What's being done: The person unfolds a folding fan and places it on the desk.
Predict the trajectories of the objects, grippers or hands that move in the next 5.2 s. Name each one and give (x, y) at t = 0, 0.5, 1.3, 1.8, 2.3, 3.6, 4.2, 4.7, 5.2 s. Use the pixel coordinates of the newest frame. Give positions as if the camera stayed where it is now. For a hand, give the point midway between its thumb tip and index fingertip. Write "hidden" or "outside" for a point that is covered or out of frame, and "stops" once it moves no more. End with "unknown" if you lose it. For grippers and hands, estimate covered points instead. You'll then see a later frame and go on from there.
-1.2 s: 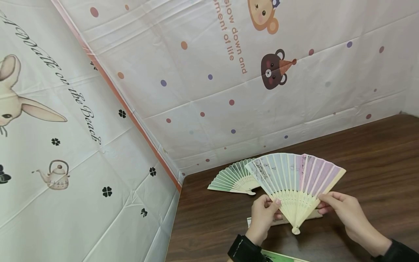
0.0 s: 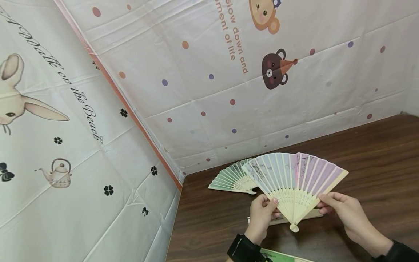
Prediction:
right hand: (323, 201) (324, 201) (326, 200) (326, 198) (328, 198) (329, 197) (329, 195) (332, 196) (333, 195)

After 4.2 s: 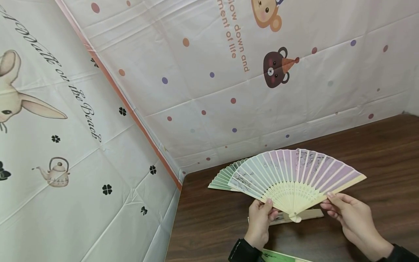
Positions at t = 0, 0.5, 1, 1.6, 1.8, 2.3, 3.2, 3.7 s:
purple and pale blue folding fan: (296, 178) (296, 178) (297, 177) (297, 176) (297, 175) (296, 175) (297, 176) (307, 173)
right hand: (331, 196) (333, 197) (335, 196) (335, 196) (335, 196) (335, 197) (336, 198) (349, 195)

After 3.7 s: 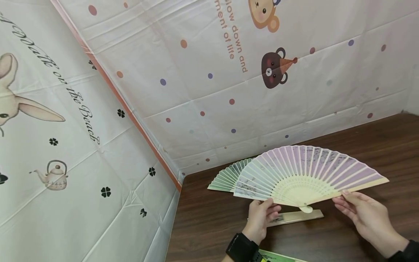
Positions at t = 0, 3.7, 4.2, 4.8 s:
purple and pale blue folding fan: (306, 173) (350, 166) stops
left hand: (274, 200) (291, 194) (295, 204) (292, 213)
right hand: (348, 195) (377, 170) (336, 176) (308, 195)

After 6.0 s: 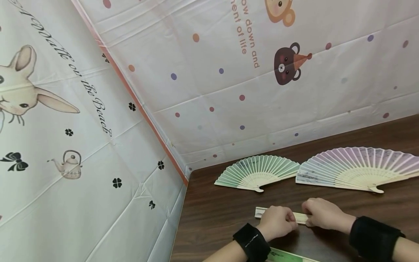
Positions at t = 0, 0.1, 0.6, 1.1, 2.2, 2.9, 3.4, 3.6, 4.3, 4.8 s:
gray folding fan with red blossoms: (296, 218) (297, 218) (298, 215) (296, 205) (294, 200) (293, 198) (292, 193) (292, 194) (292, 189) (293, 189)
left hand: (300, 227) (299, 228) (292, 231) (287, 216) (290, 200) stops
right hand: (313, 224) (314, 225) (315, 223) (309, 215) (305, 212) (305, 212) (307, 209) (307, 209) (310, 208) (311, 208)

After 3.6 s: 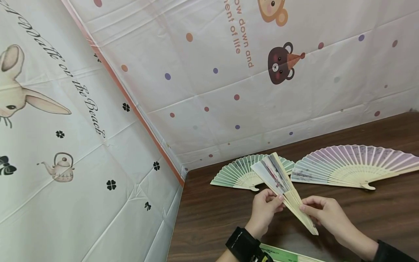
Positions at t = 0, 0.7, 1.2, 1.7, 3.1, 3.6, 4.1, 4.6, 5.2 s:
gray folding fan with red blossoms: (287, 192) (287, 188) (287, 188) (288, 186) (290, 184) stops
left hand: (286, 199) (284, 199) (284, 200) (283, 199) (281, 200) stops
right hand: (302, 207) (304, 206) (305, 206) (307, 206) (311, 207) (313, 207) (313, 207) (314, 207) (317, 207)

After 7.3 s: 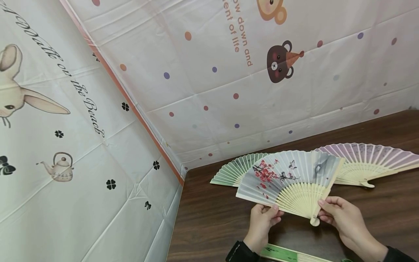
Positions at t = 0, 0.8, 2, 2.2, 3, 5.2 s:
gray folding fan with red blossoms: (297, 181) (299, 181) (301, 180) (302, 180) (298, 183) outside
left hand: (280, 206) (282, 209) (285, 213) (286, 213) (282, 213) outside

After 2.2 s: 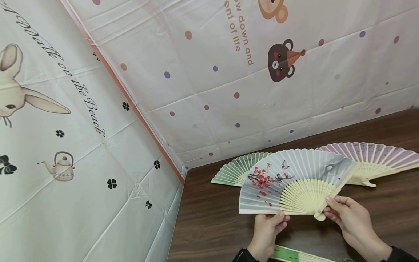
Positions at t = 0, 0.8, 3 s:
gray folding fan with red blossoms: (303, 180) (300, 183) outside
left hand: (287, 213) (283, 213) outside

